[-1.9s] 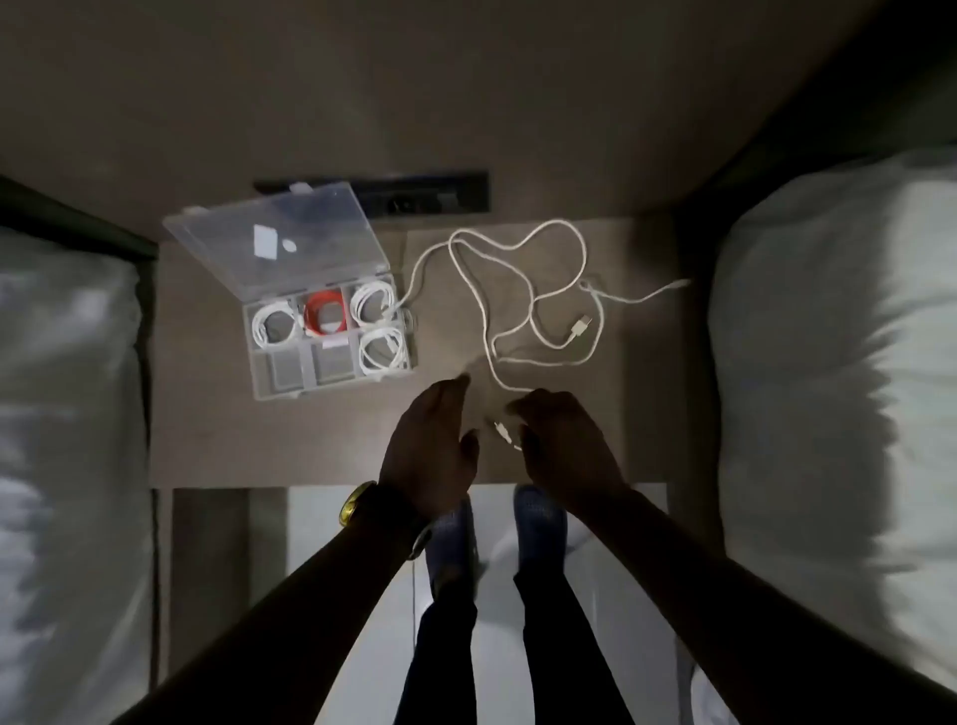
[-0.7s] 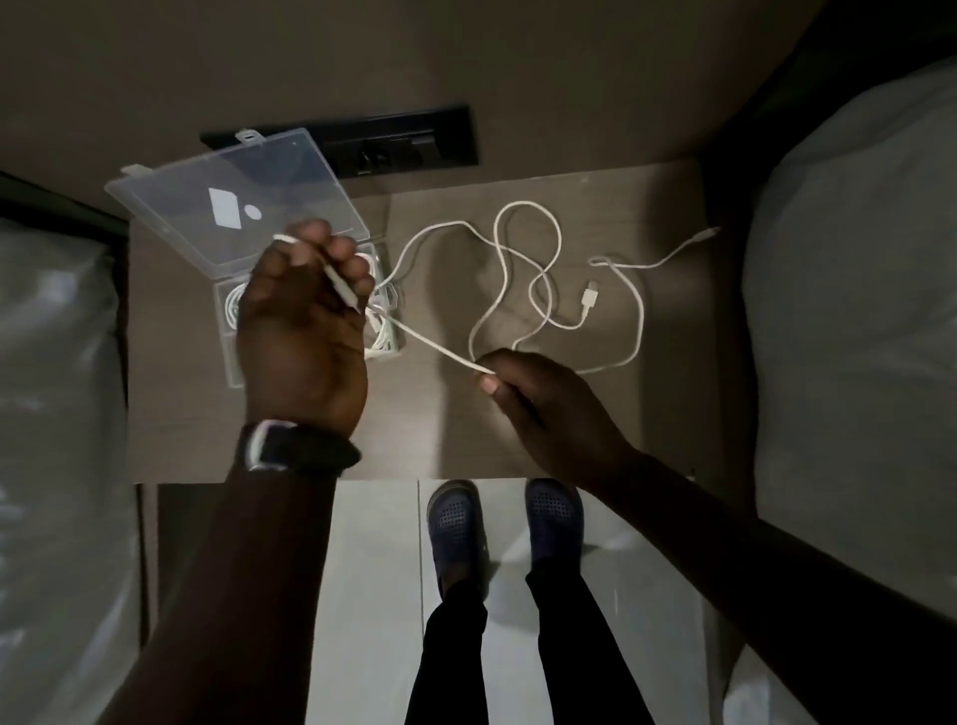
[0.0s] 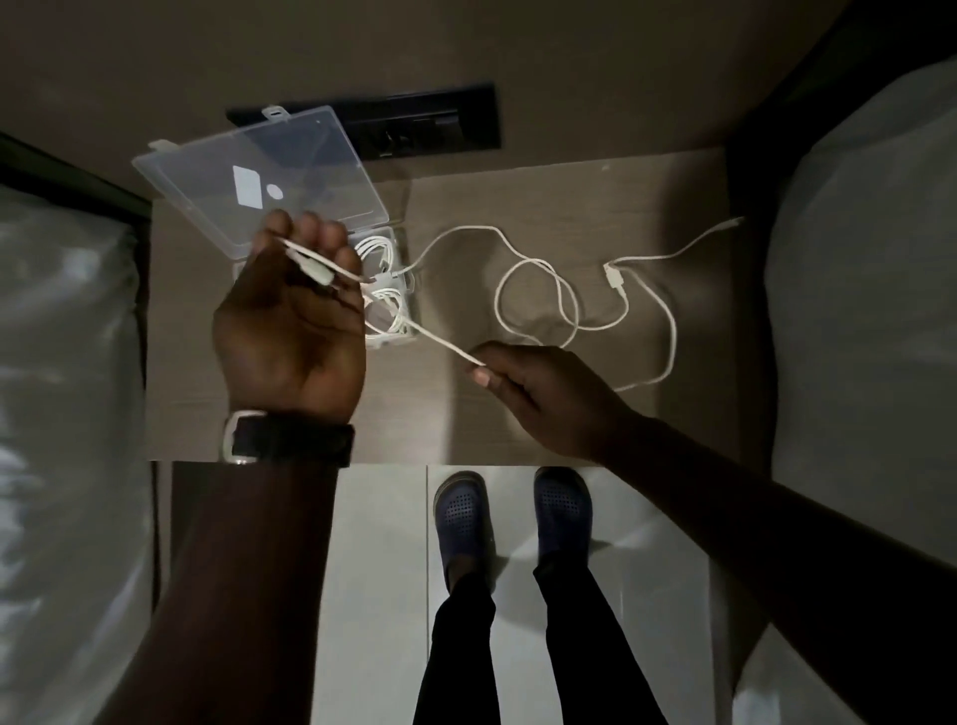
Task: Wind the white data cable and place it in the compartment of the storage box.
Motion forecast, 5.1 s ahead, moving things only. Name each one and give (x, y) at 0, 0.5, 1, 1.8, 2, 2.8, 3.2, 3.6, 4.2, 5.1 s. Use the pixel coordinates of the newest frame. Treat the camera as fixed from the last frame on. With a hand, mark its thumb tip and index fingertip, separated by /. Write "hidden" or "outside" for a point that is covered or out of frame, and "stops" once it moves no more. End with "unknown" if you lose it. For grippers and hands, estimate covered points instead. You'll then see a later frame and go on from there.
white data cable: (449, 344) (465, 336) (457, 356) (489, 458) (456, 408) (452, 515) (376, 505) (327, 341) (323, 319) (327, 325)
left hand: (297, 239)/(308, 229) (403, 323)/(426, 328) (442, 364)/(462, 400) (442, 404)/(490, 456) (402, 376)/(445, 384) (439, 444)/(447, 511) (317, 420)/(334, 459) (269, 330)/(283, 323) (308, 352)/(293, 299) (300, 332)/(301, 319)
right hand: (477, 371)/(468, 370) (483, 330)/(486, 352) (457, 313)/(471, 311) (513, 404)/(505, 401) (483, 481)/(462, 466) (422, 528)/(397, 460) (334, 485)/(329, 459) (314, 332)/(314, 314) (310, 313)/(314, 285) (323, 345)/(331, 329)

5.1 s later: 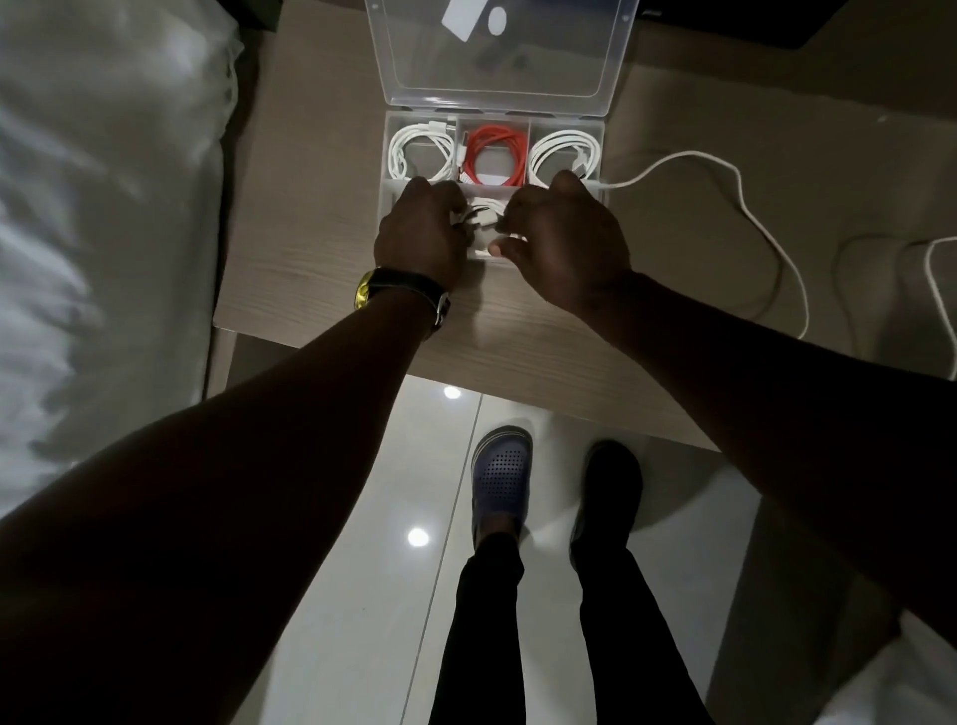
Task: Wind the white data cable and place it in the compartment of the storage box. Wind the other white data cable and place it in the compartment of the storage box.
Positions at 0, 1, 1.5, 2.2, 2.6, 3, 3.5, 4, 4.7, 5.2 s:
white data cable: (800, 306) (814, 281) (810, 372) (861, 323) (922, 318) (873, 309) (929, 416) (864, 409) (884, 389) (813, 318)
left hand: (461, 219)/(462, 205) (501, 217)/(494, 200) (723, 233)/(727, 293) (775, 307)/(792, 334) (805, 228)/(863, 222) (825, 321)/(817, 340) (866, 368)/(885, 411) (838, 385)/(874, 417) (897, 320)/(884, 383) (736, 256)/(773, 265)
right hand: (497, 242)/(503, 226) (661, 205)/(643, 212) (741, 243)/(733, 224) (864, 318)/(846, 326) (814, 321)/(795, 350) (808, 391)/(806, 394) (886, 370)/(898, 326) (890, 330)/(872, 331) (882, 336)/(848, 327) (760, 413)/(773, 443)

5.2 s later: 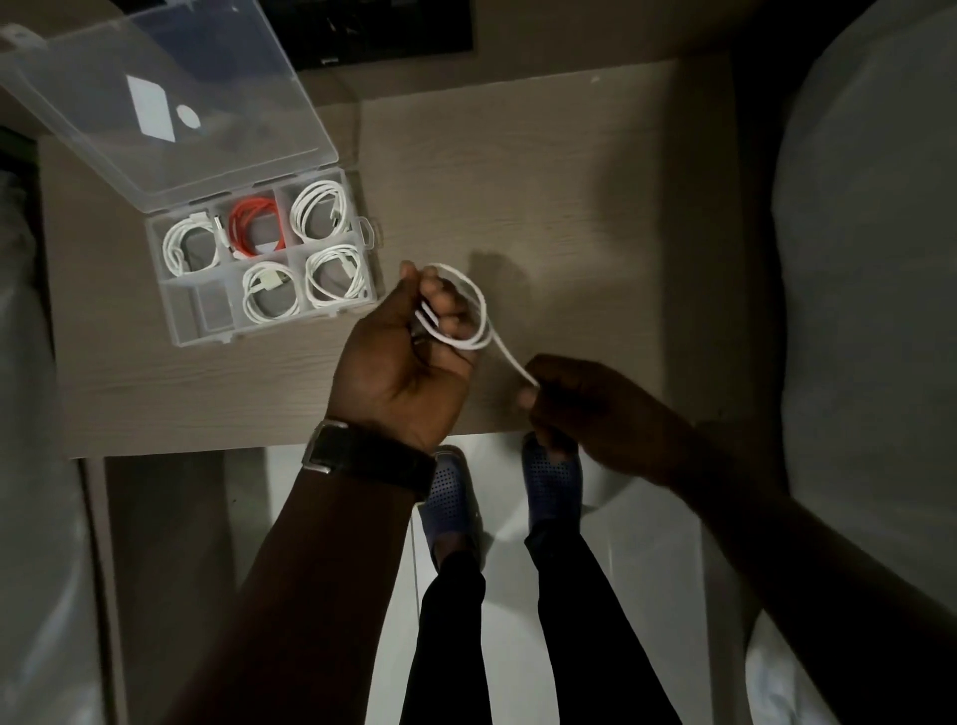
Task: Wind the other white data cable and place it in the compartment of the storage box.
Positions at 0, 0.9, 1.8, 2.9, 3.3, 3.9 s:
white data cable: (459, 314) (370, 320) (311, 400) (153, 311) (148, 320) (170, 323)
left hand: (424, 266)/(434, 271) (347, 268)/(357, 268) (289, 353)/(313, 370) (161, 314)/(182, 329) (148, 310)/(154, 280) (177, 309)/(173, 290)
right hand: (520, 396)/(531, 421) (487, 404)/(482, 425) (365, 426)/(343, 410) (216, 284)/(202, 279) (212, 284)/(216, 288) (236, 292)/(218, 275)

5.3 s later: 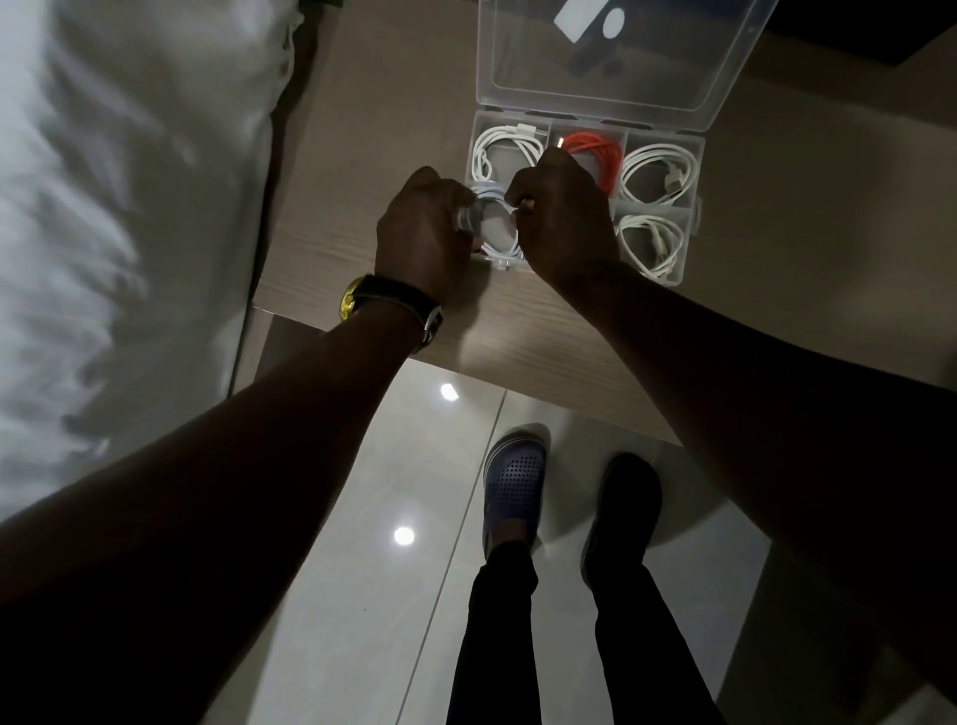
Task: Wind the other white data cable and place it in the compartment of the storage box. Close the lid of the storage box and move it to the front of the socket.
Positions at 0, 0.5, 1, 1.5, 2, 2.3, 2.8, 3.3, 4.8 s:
white data cable: (496, 224) (490, 220) (500, 214) (520, 227) stops
clear plastic storage box with hinged lid: (586, 185) (586, 185) (586, 185) (591, 168) (575, 202) (570, 203) (566, 201) (565, 201) (751, 129)
left hand: (468, 224)/(464, 203) (479, 239)/(483, 207) (480, 243)/(484, 205) outside (530, 271)/(520, 192) (509, 283)/(511, 204) (515, 278)/(510, 202) (502, 272)/(509, 199) (636, 184)/(654, 91)
right hand: (533, 200)/(513, 201) (497, 228)/(516, 210) (527, 228)/(515, 210) outside (623, 294)/(645, 244) (618, 299)/(642, 238) (624, 281)/(638, 245) (623, 282)/(634, 241) (808, 225)/(810, 178)

